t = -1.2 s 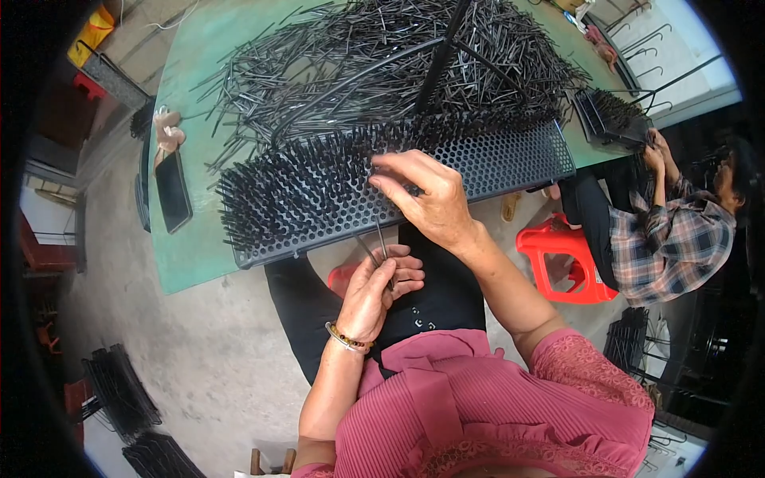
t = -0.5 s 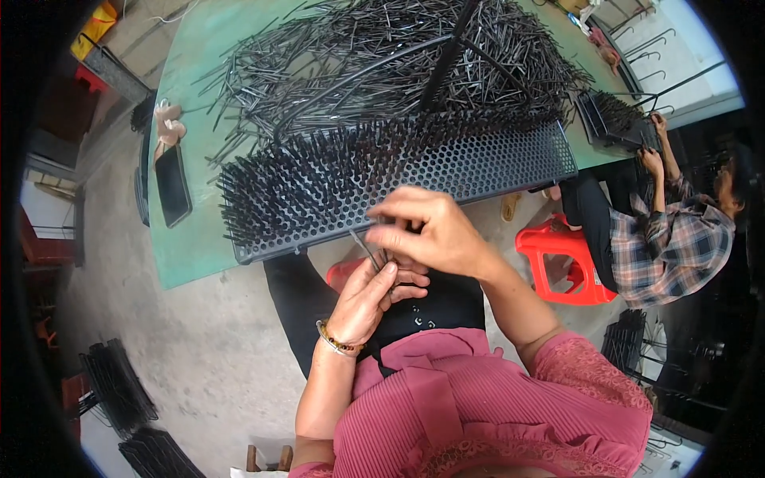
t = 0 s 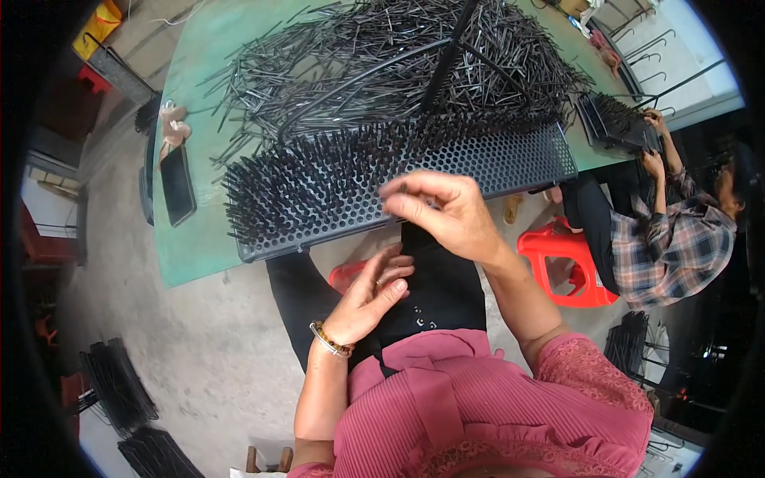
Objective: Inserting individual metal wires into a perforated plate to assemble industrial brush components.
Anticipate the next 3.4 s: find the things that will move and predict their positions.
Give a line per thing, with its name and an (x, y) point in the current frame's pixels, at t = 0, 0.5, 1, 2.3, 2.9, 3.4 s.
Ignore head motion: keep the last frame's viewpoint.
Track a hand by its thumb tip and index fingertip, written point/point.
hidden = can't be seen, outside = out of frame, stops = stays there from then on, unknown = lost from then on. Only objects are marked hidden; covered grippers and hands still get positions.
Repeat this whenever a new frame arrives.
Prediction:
pair of dark metal wires: (384, 197) (365, 158) (347, 185) hidden hidden hidden
bunch of loose dark metal wires: (257, 108) (257, 108) (257, 108) (257, 108) (261, 117) (316, 105)
left hand: (406, 284)/(399, 247) (390, 286)/(396, 267) (388, 293)/(393, 275) (262, 276)/(264, 263) (256, 96)/(222, 110) (312, 115)/(314, 63)
right hand: (395, 204)/(385, 195) (374, 166)/(372, 150) (364, 195)/(351, 173) (427, 238)/(419, 226) (417, 254)/(414, 245) (409, 257)/(409, 254)

